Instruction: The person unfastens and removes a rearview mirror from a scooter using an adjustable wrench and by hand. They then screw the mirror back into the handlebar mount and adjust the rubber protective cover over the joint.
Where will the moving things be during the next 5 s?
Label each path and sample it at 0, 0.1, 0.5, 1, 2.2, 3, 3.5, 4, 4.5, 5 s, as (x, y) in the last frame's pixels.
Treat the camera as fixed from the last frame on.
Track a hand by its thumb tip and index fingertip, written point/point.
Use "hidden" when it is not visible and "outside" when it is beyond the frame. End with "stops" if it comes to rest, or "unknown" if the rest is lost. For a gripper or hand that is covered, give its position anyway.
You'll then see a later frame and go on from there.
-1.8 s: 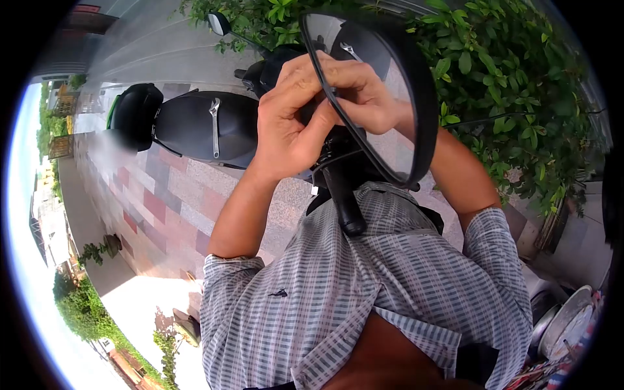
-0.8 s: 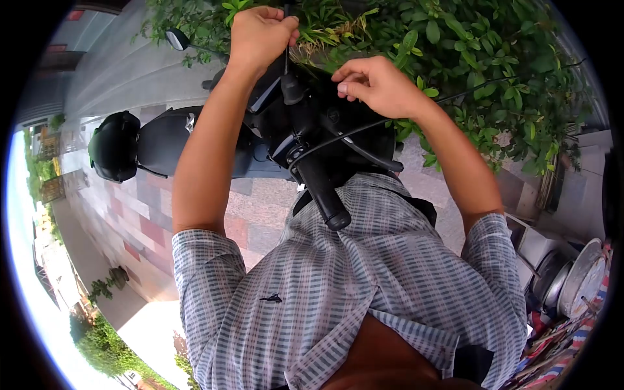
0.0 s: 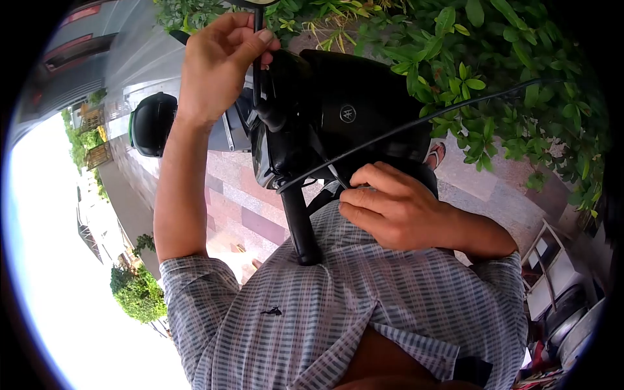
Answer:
black rearview mirror with stem: (255, 2) (264, 1) (152, 191) (135, 198) (135, 191) (137, 194) (138, 193) (140, 203) (140, 188) (146, 173)
left hand: (269, 33)/(266, 26) (276, 39)/(275, 29) (248, 101)/(245, 104) (160, 153)/(191, 134) (176, 140)/(203, 121) (174, 147)/(188, 129) (178, 149)/(192, 131) (179, 152)/(198, 138) (174, 143)/(205, 135) (181, 116)/(202, 123)
right hand: (360, 218)/(352, 202) (364, 220)/(354, 205) (365, 217)/(357, 209) (361, 217)/(352, 209) (253, 127)/(245, 105) (293, 120)/(289, 112) (285, 125)/(287, 115) (287, 121)/(285, 109) (300, 119)/(297, 112) (302, 116)/(297, 107)

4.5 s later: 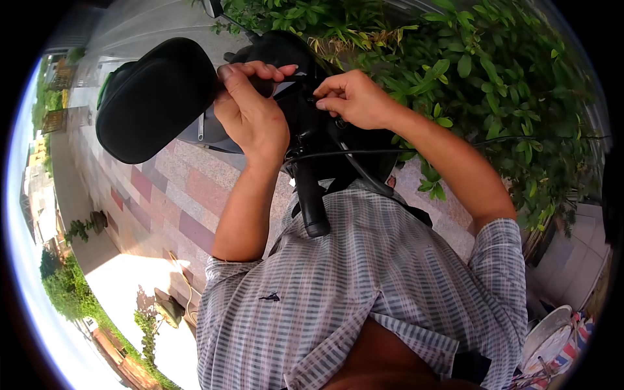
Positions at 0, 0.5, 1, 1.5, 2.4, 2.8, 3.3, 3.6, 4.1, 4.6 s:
black rearview mirror with stem: (156, 101) (163, 94) (172, 89) (179, 108) (256, 84) (189, 116) (170, 92) (162, 95) (151, 107) (171, 98)
left hand: (226, 68)/(259, 75) (237, 51)/(256, 66) (252, 39)/(267, 75) (263, 37)/(285, 74) (352, 40)/(334, 87) (296, 39)/(300, 82) (221, 49)/(250, 84) (227, 57)/(250, 81) (224, 67)/(251, 75) (267, 92)/(265, 82)
right hand: (319, 105)/(316, 100) (324, 103)/(319, 96) (331, 101)/(325, 96) (323, 107)/(318, 103) (321, 102)/(316, 95) (328, 97)/(320, 95) (389, 113)/(384, 107) (376, 110)/(374, 104) (350, 102)/(349, 96) (335, 112)/(335, 98)

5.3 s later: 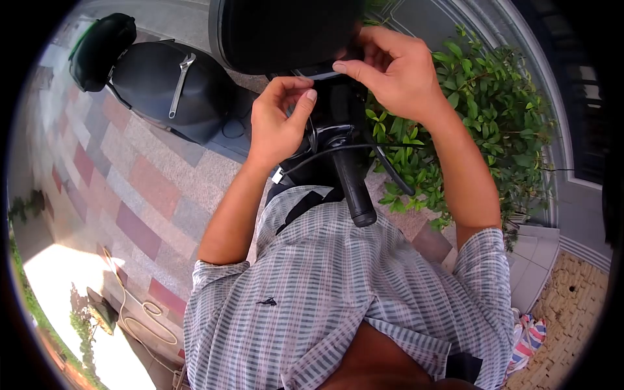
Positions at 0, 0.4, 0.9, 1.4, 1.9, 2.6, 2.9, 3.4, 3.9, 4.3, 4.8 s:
black rearview mirror with stem: (286, 29) (289, 15) (298, 25) (275, 5) (299, 5) (351, 33) (313, 32) (314, 1) (238, 6) outside outside
silver adjustable wrench: (180, 86) (180, 86) (181, 77) hidden hidden (173, 82) (173, 81) (196, 81) stops
left hand: (312, 91)/(307, 84) (214, 81)/(201, 79) (182, 106)/(169, 106) (195, 102)/(191, 105) (190, 101)/(188, 107) (189, 92)/(179, 104) (193, 87)/(179, 101) (377, 124)/(381, 114) (365, 40)/(350, 51) (355, 41)/(343, 49) (349, 42)/(343, 32)
right hand: (342, 67)/(345, 37) (342, 80)/(354, 52) (365, 90)/(360, 61) (369, 86)/(365, 66) (356, 69)/(351, 61) (365, 76)/(356, 72) (353, 74)/(349, 61) (389, 184)/(394, 156) (336, 213)/(342, 202) (329, 220)/(341, 210) (326, 223)/(339, 214)

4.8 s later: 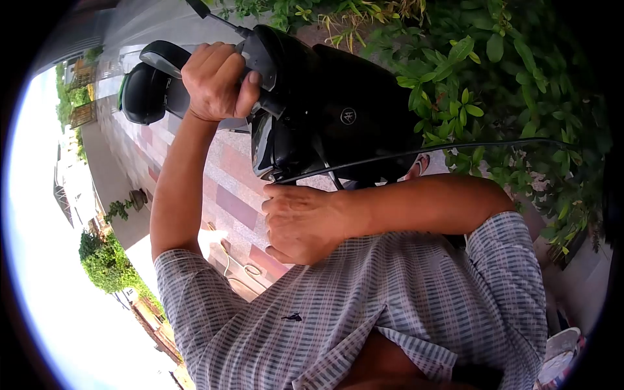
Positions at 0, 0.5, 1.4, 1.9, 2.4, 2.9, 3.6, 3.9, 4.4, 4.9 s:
black rearview mirror with stem: (166, 58) (173, 59) (300, 18) (374, 11) (307, 72) (413, 68) (305, 105) (327, 88) (169, 150) (179, 142)
left hand: (251, 73)/(238, 70) (235, 55)/(243, 52) (336, 50)/(308, 44) (369, 40)/(346, 37) (327, 104)/(316, 114) (310, 89)/(316, 72) (298, 92)/(299, 82) (294, 99)/(297, 87) (266, 112)/(277, 100) (271, 111)/(282, 98)
right hand: (273, 254)/(301, 240) (279, 245)/(309, 232) (282, 239)/(311, 228) (296, 230)/(314, 216) (302, 233)/(323, 223) (301, 245)/(317, 235) (311, 243)/(324, 234) (306, 247)/(317, 234) (308, 223)/(318, 204) (321, 112)/(321, 102)

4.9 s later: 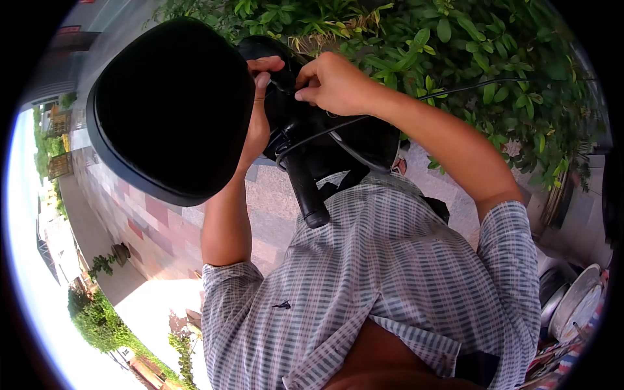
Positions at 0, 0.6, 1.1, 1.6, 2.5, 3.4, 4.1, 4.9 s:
black rearview mirror with stem: (171, 111) (176, 118) (200, 117) (366, 31) (139, 105) (139, 123) (381, 8) (281, 4)
left hand: (260, 74)/(268, 65) (259, 77)/(267, 67) (263, 76)/(276, 66) (286, 62)/(284, 47) (208, 85)/(220, 72) (220, 87)/(228, 73) (308, 44)/(303, 34) (285, 18)/(277, 26)

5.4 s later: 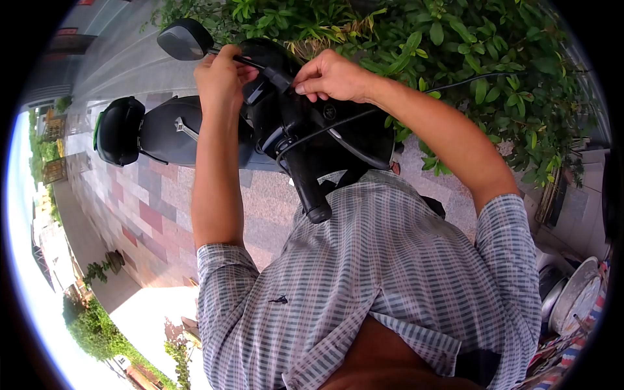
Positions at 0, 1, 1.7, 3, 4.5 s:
black rearview mirror with stem: (185, 40) (147, 86) (141, 117) (243, 107) (144, 125)
left hand: (238, 46)/(238, 52) (232, 73)/(236, 58) (257, 72)/(262, 79) (279, 46)/(279, 68) (200, 64)/(229, 87)
right hand: (297, 92)/(293, 93) (294, 99)/(293, 96) (300, 99)/(306, 94) (261, 102)/(261, 95) (272, 86)/(270, 69)

